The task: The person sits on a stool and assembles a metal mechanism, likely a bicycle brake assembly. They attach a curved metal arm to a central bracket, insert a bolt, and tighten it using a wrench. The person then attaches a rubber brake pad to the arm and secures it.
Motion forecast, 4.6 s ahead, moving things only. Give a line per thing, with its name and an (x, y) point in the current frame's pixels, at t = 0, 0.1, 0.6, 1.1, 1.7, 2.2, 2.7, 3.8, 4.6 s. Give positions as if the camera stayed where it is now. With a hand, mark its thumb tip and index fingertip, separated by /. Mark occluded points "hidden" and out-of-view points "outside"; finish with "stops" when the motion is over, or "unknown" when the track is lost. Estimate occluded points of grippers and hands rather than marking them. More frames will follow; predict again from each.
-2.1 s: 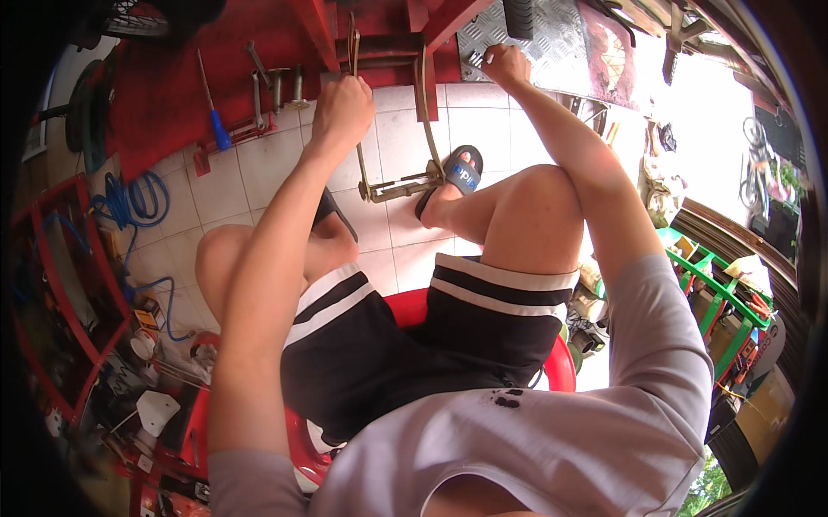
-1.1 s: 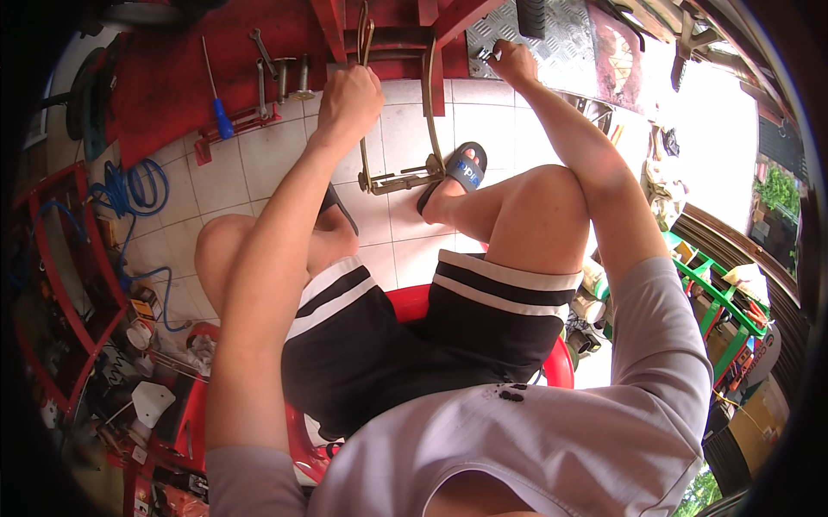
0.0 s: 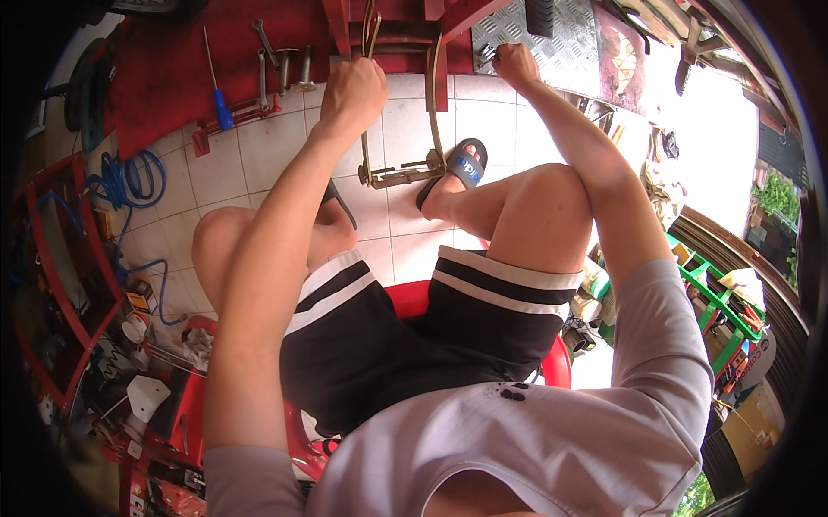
brass-colored metal mechanism with curved arms: (366, 123) (369, 122) (369, 124) (367, 125) (368, 127) (368, 127) (368, 127) (365, 128) (353, 138)
right hand: (499, 56)/(502, 57) (503, 57)/(503, 56) (505, 60)/(502, 50) (501, 57)/(495, 51) (505, 60)/(495, 53) (506, 60)/(498, 55) (505, 65)/(510, 58) (492, 56)/(492, 53) (502, 82)/(501, 81)

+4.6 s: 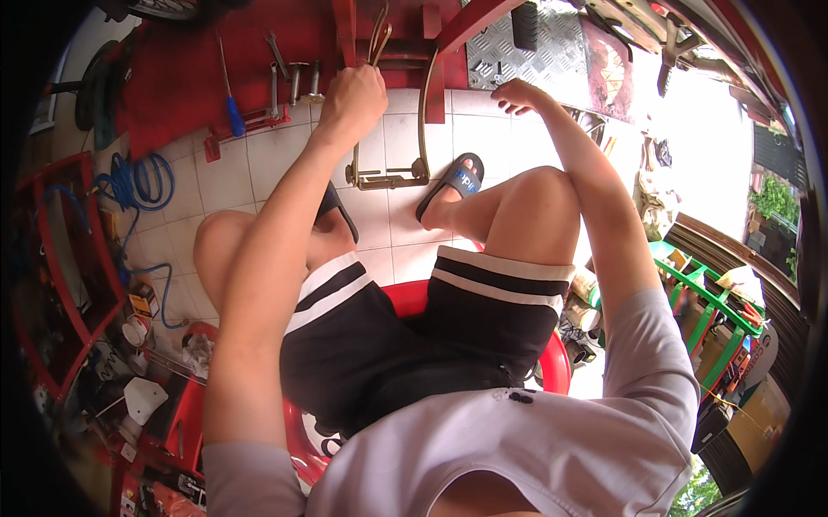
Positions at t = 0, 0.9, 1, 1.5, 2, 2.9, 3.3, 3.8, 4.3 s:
brass-colored metal mechanism with curved arms: (357, 145) (363, 207) (366, 216) (486, 97) (420, 106) (461, 78) (440, 77) stops
left hand: (379, 72)/(373, 88) (409, 86)/(388, 100) (420, 98)/(390, 108) (504, 147)/(461, 117) (421, 90)/(419, 82) (365, 52)/(333, 30) (414, 78)/(412, 57) (430, 80)/(423, 72) (428, 77)/(421, 67)
right hand: (495, 95)/(494, 95) (394, 244)/(377, 195) (403, 253)/(382, 209) (382, 209)/(363, 172) (374, 140)/(399, 155) (437, 90)/(425, 93) (405, 101)/(407, 125) (399, 101)/(392, 113) (407, 99)/(402, 113)

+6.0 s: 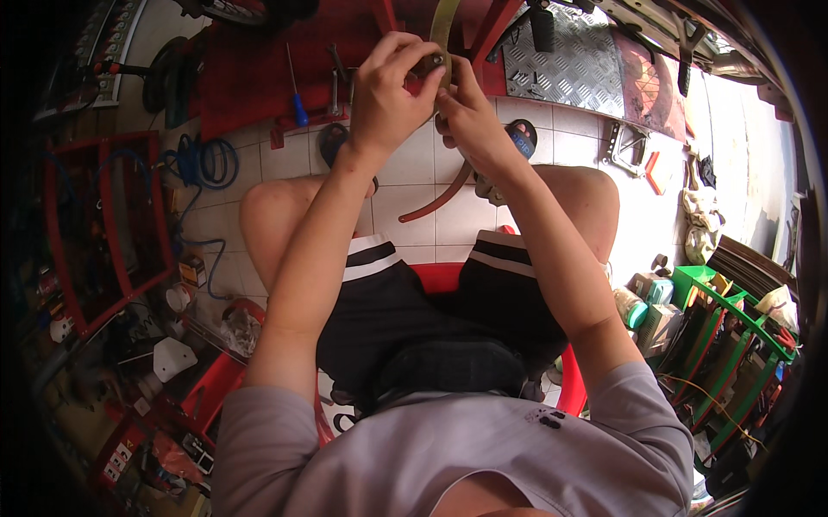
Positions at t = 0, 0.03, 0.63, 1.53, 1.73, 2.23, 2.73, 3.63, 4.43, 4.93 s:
brass-colored metal mechanism with curved arms: (444, 71) (444, 71) (441, 72) (437, 78) (436, 76) (423, 77) (419, 85) (419, 87) (423, 78) (464, 69)
left hand: (438, 66)/(432, 50) (437, 67)/(432, 51) (427, 69)/(434, 54) (430, 73)/(435, 58) (427, 68)/(432, 54) (360, 44)/(366, 46) (397, 59)/(423, 59) (389, 61)/(410, 63) (383, 66)/(400, 64) (499, 72)/(503, 76)
right hand: (435, 93)/(434, 66) (435, 93)/(434, 66) (432, 94)/(431, 69) (430, 97)/(429, 71) (430, 94)/(429, 70) (430, 99)/(424, 77) (433, 101)/(420, 108) (422, 93)/(407, 107) (433, 80)/(411, 100) (465, 75)/(438, 92)

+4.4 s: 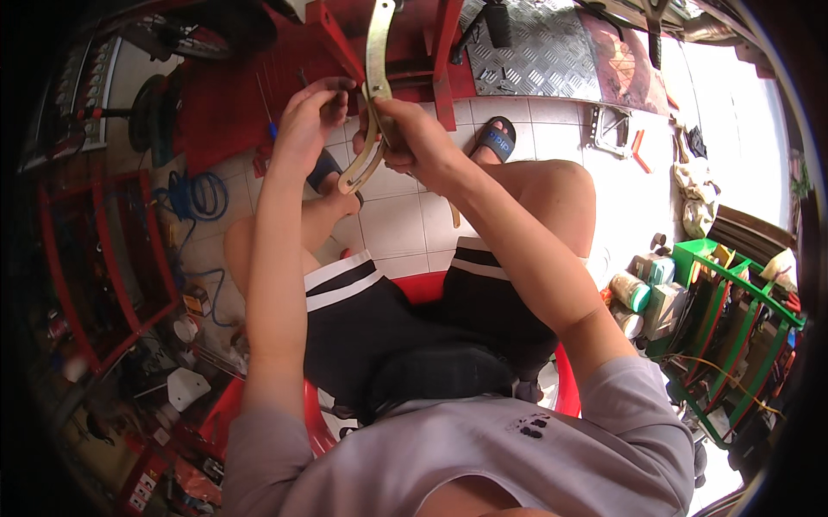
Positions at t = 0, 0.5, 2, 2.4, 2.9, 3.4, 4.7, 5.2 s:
brass-colored metal mechanism with curved arms: (376, 98) (412, 84) (389, 96) (392, 96) (385, 100) (400, 96) stops
left hand: (338, 91)/(355, 87) (463, 74)/(468, 78) (378, 80)/(394, 84) (381, 81)/(396, 86) (370, 76)/(391, 73) (389, 90)/(400, 72) (384, 80)/(399, 85) (383, 82)/(400, 90)
right hand: (383, 100)/(365, 124) (412, 91)/(387, 112) (393, 93)/(375, 118) (397, 93)/(380, 119) (383, 101)/(365, 122) (406, 86)/(387, 114) (404, 91)/(384, 113) (405, 90)/(381, 113)

